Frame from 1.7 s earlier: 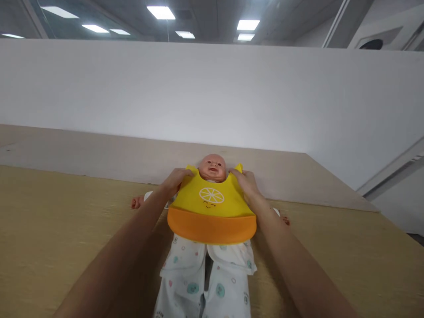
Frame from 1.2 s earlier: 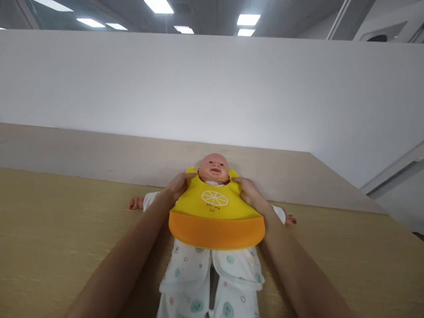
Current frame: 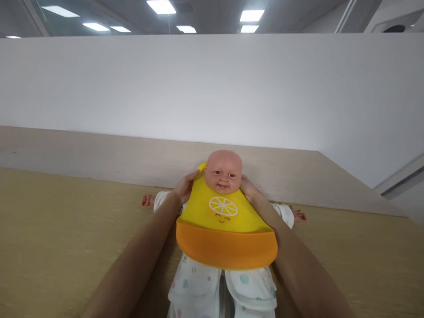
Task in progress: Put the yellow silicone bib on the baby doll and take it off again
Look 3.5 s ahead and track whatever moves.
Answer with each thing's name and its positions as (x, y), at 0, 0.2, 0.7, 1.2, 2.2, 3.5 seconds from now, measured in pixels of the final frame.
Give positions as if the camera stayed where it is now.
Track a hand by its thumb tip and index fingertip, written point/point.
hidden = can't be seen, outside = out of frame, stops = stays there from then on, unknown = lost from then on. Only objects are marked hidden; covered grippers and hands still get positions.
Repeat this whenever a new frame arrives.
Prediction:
left hand: (201, 172)/(210, 172) (206, 177)/(212, 176) (209, 185)/(214, 176) (206, 184)/(205, 165) unknown

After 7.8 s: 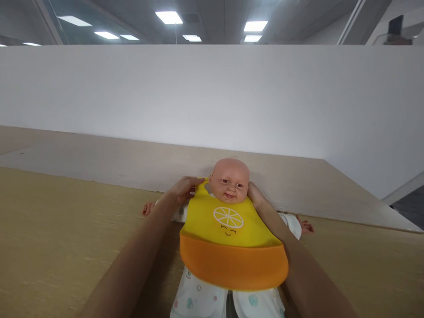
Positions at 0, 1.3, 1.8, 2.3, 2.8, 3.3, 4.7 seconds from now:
yellow silicone bib with orange pocket: (230, 236) (230, 236) (231, 236) (230, 236) (228, 235) (227, 231) (225, 222)
baby doll in white pajamas: (229, 262) (230, 263) (230, 262) (229, 261) (223, 257) (223, 254) (220, 237)
left hand: (208, 181)/(206, 184) (206, 182)/(201, 187) (202, 180)/(198, 185) (202, 182)/(200, 183) (211, 184)/(213, 186) (209, 180)/(206, 186) (178, 206)/(183, 202)

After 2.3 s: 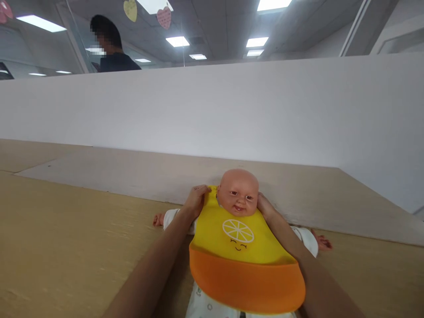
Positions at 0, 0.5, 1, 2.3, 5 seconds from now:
yellow silicone bib with orange pocket: (240, 251) (238, 249) (237, 245) (235, 235) (235, 235)
baby doll in white pajamas: (240, 279) (233, 274) (233, 270) (229, 252) (229, 252)
left hand: (210, 193)/(208, 195) (219, 196)/(221, 197) (217, 190)/(214, 197) (187, 217)/(191, 213) (164, 315)/(170, 291)

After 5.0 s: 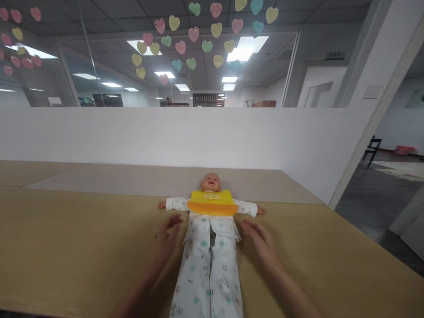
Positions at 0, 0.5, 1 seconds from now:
left hand: (179, 224)/(180, 220) (195, 185)/(195, 186) (201, 183)/(203, 186)

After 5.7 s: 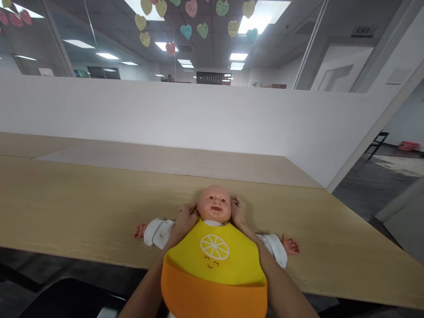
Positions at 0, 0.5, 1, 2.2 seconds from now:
yellow silicone bib with orange pocket: (214, 268) (214, 264) (213, 264) (306, 251)
left hand: (198, 212)/(204, 213) (196, 215)/(202, 215) (192, 204)/(192, 198) (181, 248)/(170, 263)
right hand: (229, 198)/(228, 203) (229, 199)/(227, 204) (241, 194)/(241, 200) (296, 151)/(305, 152)

